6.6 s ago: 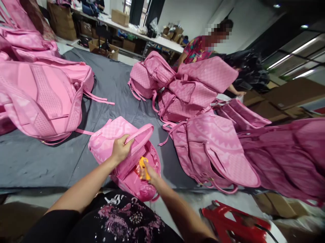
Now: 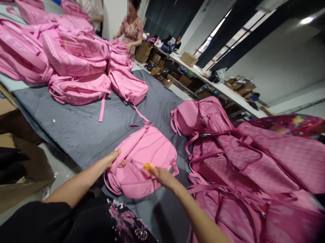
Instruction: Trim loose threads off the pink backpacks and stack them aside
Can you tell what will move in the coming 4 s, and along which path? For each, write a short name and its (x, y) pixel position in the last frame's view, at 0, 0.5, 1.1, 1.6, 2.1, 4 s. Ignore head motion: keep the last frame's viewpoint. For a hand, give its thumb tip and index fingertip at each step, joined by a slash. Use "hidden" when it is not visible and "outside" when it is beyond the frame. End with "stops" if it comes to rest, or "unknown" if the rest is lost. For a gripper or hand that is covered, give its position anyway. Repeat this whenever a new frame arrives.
yellow hand tool with metal tip: (149, 167) (161, 153) (185, 179) (197, 200) (199, 195) (143, 216)
left hand: (122, 149)/(126, 161) (124, 153)/(123, 157) (136, 169)/(138, 161) (144, 185)/(147, 177) (145, 187)/(148, 176) (120, 147)/(123, 153)
right hand: (154, 162)/(157, 170) (156, 157)/(158, 164) (177, 183)/(180, 190) (194, 207)/(193, 220) (192, 200)/(190, 205) (140, 224)/(139, 229)

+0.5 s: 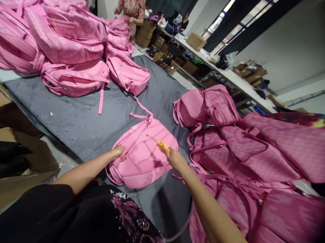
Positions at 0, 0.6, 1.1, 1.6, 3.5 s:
yellow hand tool with metal tip: (163, 146) (187, 173) (198, 193) (200, 188) (143, 205)
left hand: (125, 146)/(124, 150) (137, 162)/(139, 154) (145, 178)/(148, 170) (146, 179)/(149, 169) (121, 140)/(124, 146)
right hand: (158, 151)/(160, 158) (179, 177)/(181, 183) (194, 199)/(193, 211) (193, 193)/(190, 197) (141, 212)/(140, 217)

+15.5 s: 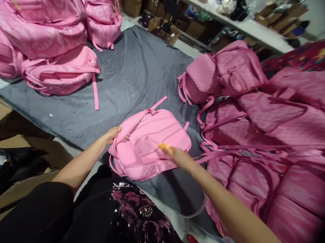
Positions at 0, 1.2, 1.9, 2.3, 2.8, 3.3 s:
yellow hand tool with metal tip: (165, 148) (196, 176) (203, 185) (157, 193) (149, 180) (154, 184)
pink backpack: (150, 144) (153, 141) (157, 138) (159, 139) (153, 139) (159, 139)
left hand: (123, 126)/(129, 129) (153, 178)/(158, 166) (159, 162)/(162, 155) (161, 162)/(163, 152) (132, 134)/(134, 138) (135, 129)/(140, 134)
right hand: (160, 149)/(160, 153) (196, 172)/(197, 184) (198, 184)/(197, 190) (154, 195)/(156, 203) (146, 184)/(151, 189) (152, 185)/(153, 190)

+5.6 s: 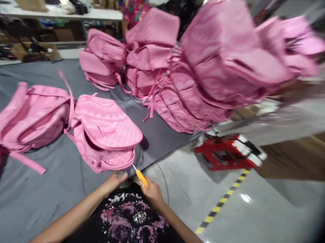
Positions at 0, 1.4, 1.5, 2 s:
yellow hand tool with metal tip: (142, 178) (136, 175) (135, 175) (148, 143)
pink backpack: (106, 132) (116, 141) (115, 143) (110, 141)
left hand: (125, 175)/(127, 173) (113, 136)/(116, 135) (113, 134)/(114, 135) (104, 131)/(103, 137)

